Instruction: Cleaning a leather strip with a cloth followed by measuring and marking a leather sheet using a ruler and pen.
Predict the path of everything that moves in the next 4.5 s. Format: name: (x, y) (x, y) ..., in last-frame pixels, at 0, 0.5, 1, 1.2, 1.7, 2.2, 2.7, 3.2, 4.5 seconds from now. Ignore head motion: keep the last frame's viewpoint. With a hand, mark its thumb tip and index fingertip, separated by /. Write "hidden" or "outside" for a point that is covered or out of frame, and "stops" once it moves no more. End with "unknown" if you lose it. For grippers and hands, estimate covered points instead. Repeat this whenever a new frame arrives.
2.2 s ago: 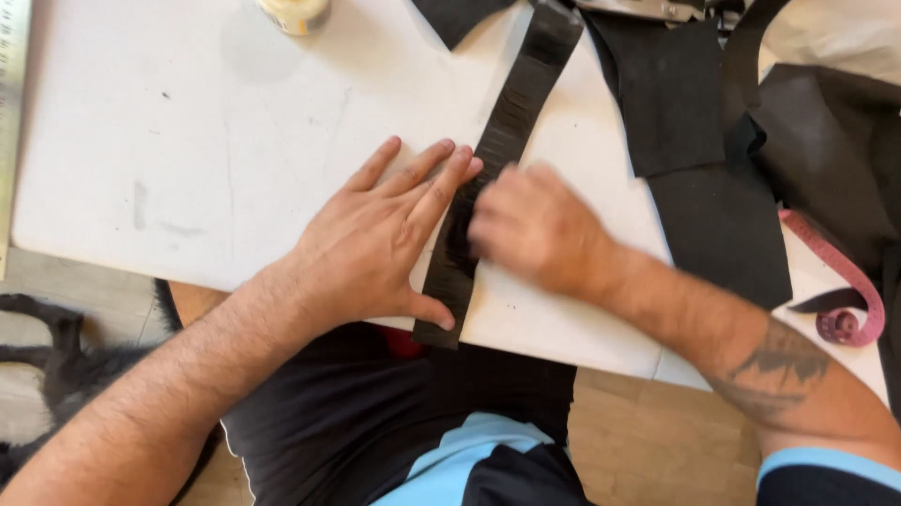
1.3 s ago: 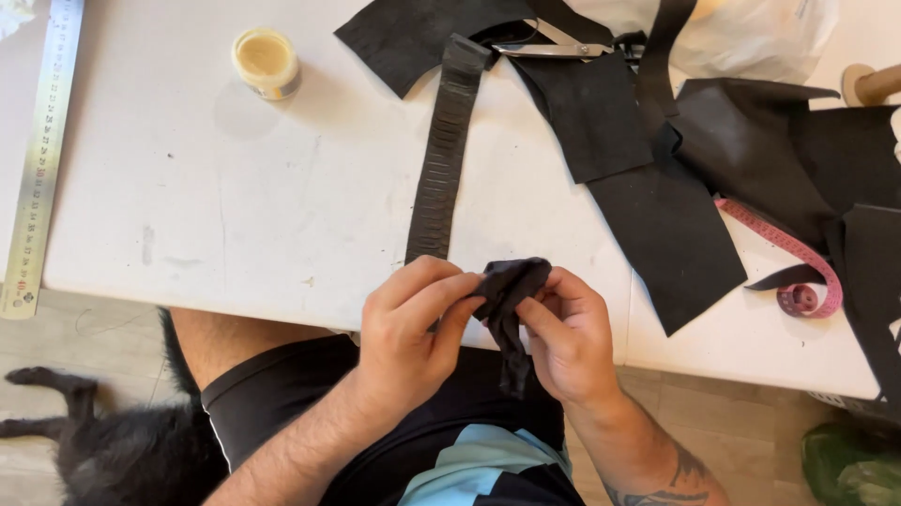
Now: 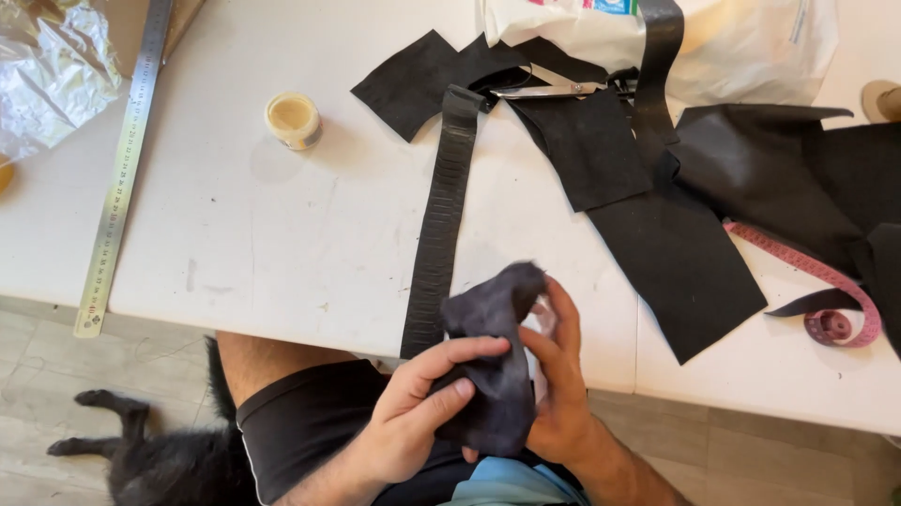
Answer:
glossy embossed black leather strip: (441, 218) (441, 218) (424, 217) (418, 223) (421, 213) (391, 202) (400, 189) (422, 187) (412, 204)
dark cleaning cloth: (493, 351) (468, 407) (440, 322) (427, 339) (417, 299) (431, 271) (459, 271) (448, 281) (527, 296)
left hand: (473, 383)/(504, 345) (441, 372)/(409, 321) (421, 360)/(398, 243) (419, 368)/(399, 247) (420, 374)/(387, 239) (420, 373)/(385, 234) (459, 322)/(409, 217) (460, 331)/(426, 205) (427, 393)/(422, 241)
right hand: (490, 402)/(516, 329) (445, 413)/(429, 392) (439, 332)/(430, 323) (426, 345)/(428, 341) (410, 327)/(427, 310) (426, 267)/(424, 269) (466, 264)/(441, 261) (451, 277)/(439, 275) (524, 288)/(505, 285)

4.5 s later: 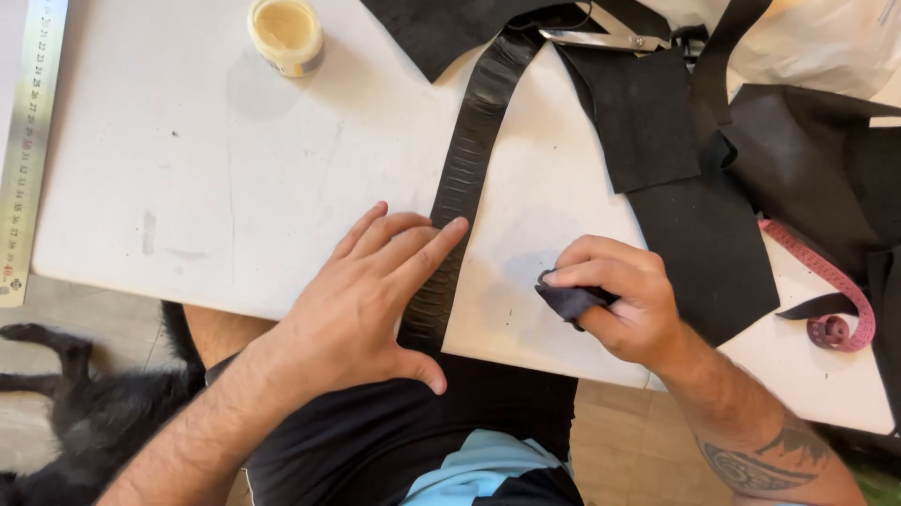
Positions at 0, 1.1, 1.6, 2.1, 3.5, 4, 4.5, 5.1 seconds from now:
glossy embossed black leather strip: (462, 180) (467, 188) (461, 192) (456, 199) (445, 191) (468, 181) (458, 200) (459, 181)
dark cleaning cloth: (574, 297) (445, 237) (419, 277) (448, 241) (398, 317) (447, 266) (425, 327) (438, 236)
left hand: (454, 401)/(458, 221) (431, 345)/(460, 174) (424, 335)/(461, 165) (434, 341)/(462, 175) (406, 361)/(425, 175) (413, 355)/(434, 174) (404, 347)/(449, 167) (414, 351)/(446, 164)
right hand: (568, 285)/(550, 282) (466, 230)/(470, 243) (407, 288)/(446, 295) (459, 226)/(474, 245) (386, 329)/(414, 301) (434, 256)/(469, 258) (405, 319)/(433, 316) (441, 231)/(455, 254)

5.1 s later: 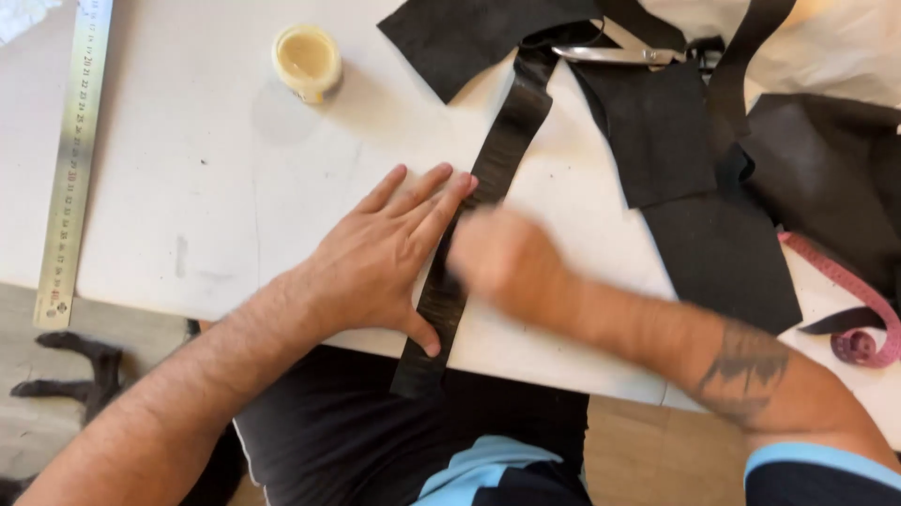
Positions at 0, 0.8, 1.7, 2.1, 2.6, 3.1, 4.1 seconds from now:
glossy embossed black leather strip: (476, 200) (481, 231) (474, 234) (456, 236) (436, 267) (635, 318) hidden
dark cleaning cloth: (456, 253) (447, 327) (499, 121) (537, 224) (543, 216) (490, 105) (490, 105)
left hand: (432, 362)/(463, 182) (436, 349)/(488, 190) (443, 355)/(483, 222) (451, 331)/(463, 266) (433, 295)/(449, 244) (576, 479)/(731, 475) unknown
right hand: (459, 246)/(472, 267) (444, 329)/(461, 325) (522, 127)/(525, 116) (554, 263)/(571, 200) (605, 259)/(605, 225) (801, 396)/(635, 343) (834, 169)/(886, 135)

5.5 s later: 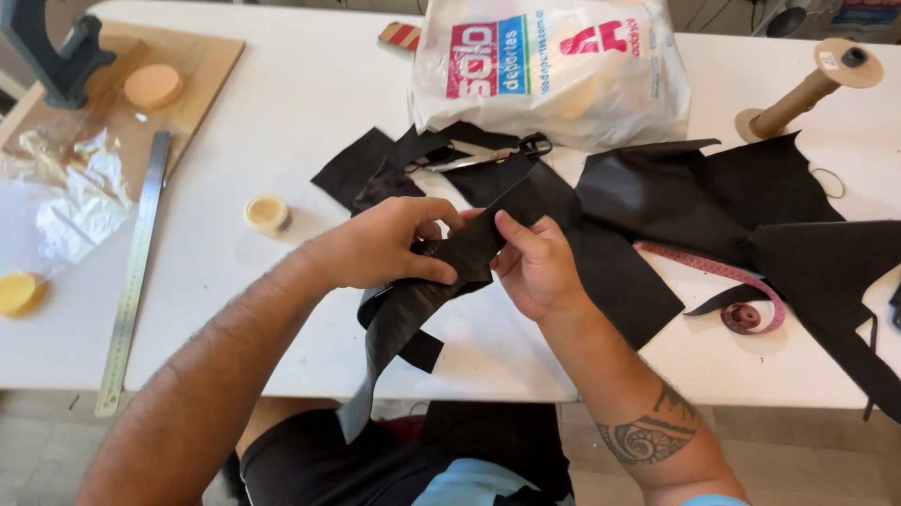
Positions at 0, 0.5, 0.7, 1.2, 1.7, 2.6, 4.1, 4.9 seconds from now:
glossy embossed black leather strip: (429, 281) (400, 309) (417, 328) (425, 319) (414, 293) stops
embossed black leather strip: (411, 346) (387, 345) (383, 375) (346, 313) (472, 303) stops
small jar of cream: (268, 215) (268, 215) (268, 215) (268, 215) (268, 215) (268, 215) (441, 304) (309, 215)
yellow jar lid: (18, 294) (18, 294) (18, 294) (18, 294) (3, 294) (271, 213) (416, 297) (297, 201)
left hand: (458, 268)/(462, 231) (374, 302)/(403, 283) (372, 332)/(390, 297) (250, 337)/(264, 299) (50, 286)/outside (290, 218)/(272, 188) (424, 330)/(409, 266) (306, 232)/(322, 188)
right hand: (498, 211)/(480, 205) (457, 315)/(468, 245) (422, 353)/(412, 304) (466, 306)/(461, 288) (459, 302)/(467, 286) (463, 353)/(462, 351) (438, 312)/(435, 277) (425, 334)/(429, 299)

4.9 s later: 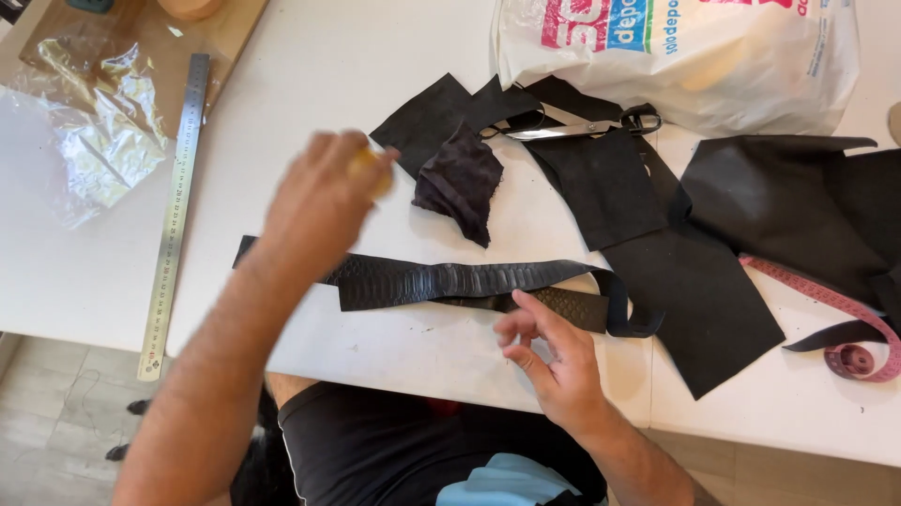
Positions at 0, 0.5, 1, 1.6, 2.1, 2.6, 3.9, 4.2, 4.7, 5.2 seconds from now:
glossy embossed black leather strip: (472, 280) (472, 280) (472, 280) (472, 280) (472, 280) (472, 280) (290, 261) (352, 186) (477, 33) (553, 90)
embossed black leather strip: (542, 304) (542, 304) (542, 304) (542, 304) (542, 304) (542, 304) (240, 247) (322, 223) (460, 184) (581, 150)
dark cleaning cloth: (459, 179) (470, 181) (384, 73) stops
small jar of cream: (373, 180) (328, 139) stops
yellow jar lid: (366, 169) (320, 122) stops
notched black leather scrap: (422, 119) (432, 102) (460, 58) stops
small rectangular black leather scrap: (605, 190) (605, 190) (605, 190) (622, 208) (484, 10) (544, 166) stops
glossy dimpled black leather sheet: hidden hidden hidden hidden hidden hidden hidden hidden (800, 347) (708, 301)
left hand: (371, 204)/(398, 156) (466, 172)/(469, 124) (536, 168)/(566, 126) (571, 173)/(608, 178) (455, 35)/(469, 6) (574, 360)/(636, 279) (435, 191)/(447, 185) unknown
right hand: (504, 351)/(512, 310) (509, 367)/(512, 365) (514, 368)/(519, 365) (562, 418)/(561, 410) (550, 419)/(557, 415) (658, 423)/(639, 418) unknown

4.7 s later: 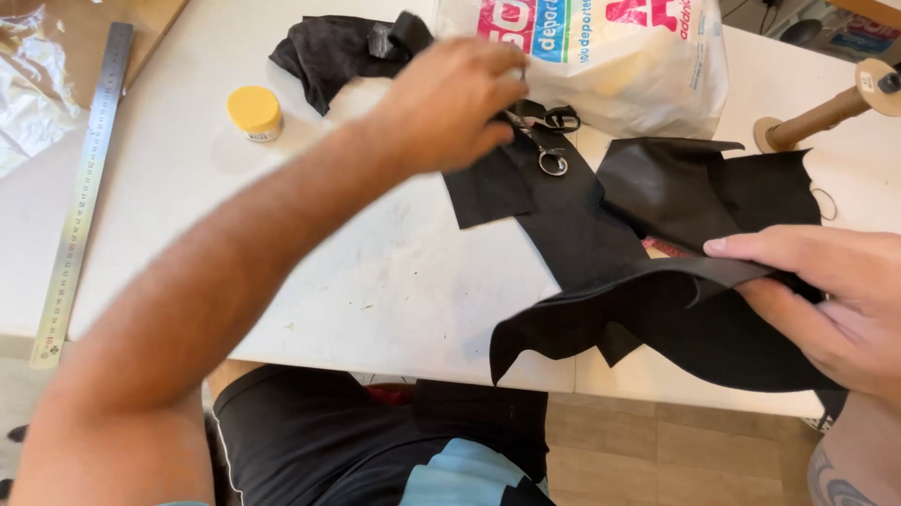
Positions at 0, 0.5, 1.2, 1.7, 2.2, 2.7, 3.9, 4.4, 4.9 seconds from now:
glossy embossed black leather strip: (411, 35) (506, 114) stops
embossed black leather strip: (399, 174) (508, 148) stops
glossy dimpled black leather sheet: (676, 288) (614, 267) (559, 248) (551, 252) (447, 214) (404, 239) hidden hidden (432, 119)
matte black leather sheet: (732, 344) hidden hidden (507, 298) (296, 181) (289, 175) (391, 257) (385, 270) (385, 270)
left hand: (505, 124)/(517, 85) (320, 320)/(321, 293) (512, 292)/(491, 222) (482, 288)/(476, 231) (351, 244)/(313, 183) (295, 217)/(289, 184) unknown

